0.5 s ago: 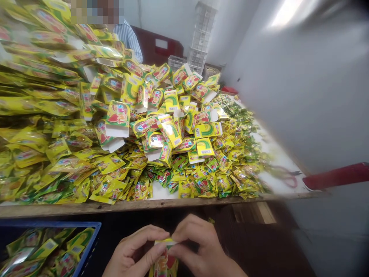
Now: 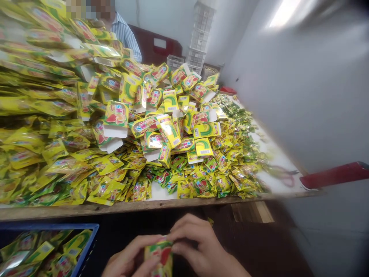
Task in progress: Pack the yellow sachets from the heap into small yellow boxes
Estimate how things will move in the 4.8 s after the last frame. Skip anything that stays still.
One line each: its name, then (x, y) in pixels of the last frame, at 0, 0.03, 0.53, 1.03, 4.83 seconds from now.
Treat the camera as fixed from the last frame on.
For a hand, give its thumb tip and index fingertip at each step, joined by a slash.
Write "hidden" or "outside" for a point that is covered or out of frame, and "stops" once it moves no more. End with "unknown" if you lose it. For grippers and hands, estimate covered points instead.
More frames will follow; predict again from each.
yellow-green sachet: hidden hidden (201, 184) (150, 193) hidden
right hand: (175, 240)/(170, 234) (181, 227)/(175, 223) (202, 187)/(199, 182) (151, 193)/(156, 189) (161, 232)/(162, 222)

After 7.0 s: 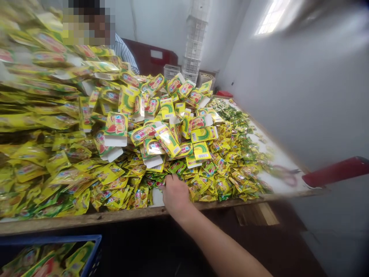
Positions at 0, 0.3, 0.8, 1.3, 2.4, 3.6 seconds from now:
small yellow box: (168, 141) (168, 141) (168, 141) (170, 141) (184, 194) (171, 244)
yellow-green sachet: hidden hidden (200, 180) (196, 186) (209, 174) (172, 218)
right hand: (165, 186)/(167, 181) (161, 190)/(165, 182) (206, 183)/(204, 175) (202, 187)/(199, 182) (208, 174)/(209, 169) (175, 218)/(172, 210)

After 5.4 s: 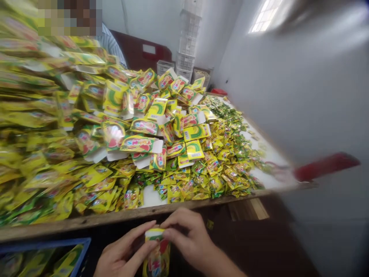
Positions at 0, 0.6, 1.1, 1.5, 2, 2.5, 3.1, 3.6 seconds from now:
small yellow box: (157, 252) (154, 263) hidden hidden hidden hidden hidden hidden
small yellow box: (140, 145) (140, 145) (140, 145) (140, 145) (140, 142) (161, 189) (157, 241) (151, 254)
yellow-green sachet: hidden hidden (213, 167) (218, 170) (209, 179) (192, 178) (164, 201) (157, 227)
right hand: (163, 236)/(160, 232) (161, 235)/(160, 236) (208, 170)/(212, 163) (209, 171)/(214, 168) (205, 179)/(209, 177) (192, 180)/(188, 174) (168, 202)/(162, 196) (163, 225)/(162, 227)

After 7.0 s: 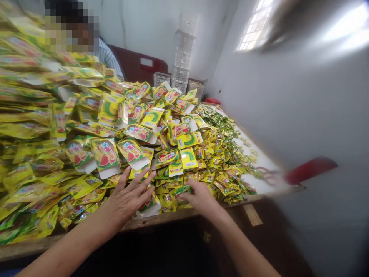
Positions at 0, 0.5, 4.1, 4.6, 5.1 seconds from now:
small yellow box: (148, 204) (134, 213) hidden hidden hidden
yellow-green sachet: hidden hidden hidden (255, 188) (236, 175)
left hand: (142, 196)/(156, 190) (140, 218)/(131, 201) unknown
right hand: (181, 194)/(185, 195) (175, 199)/(179, 194) unknown

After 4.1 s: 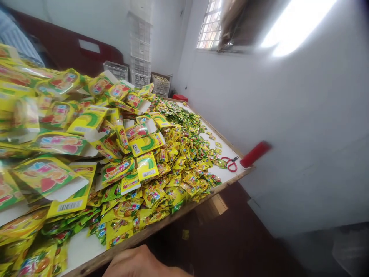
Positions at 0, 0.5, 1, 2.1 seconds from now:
yellow-green sachet: hidden (219, 181) (200, 175) (131, 230)

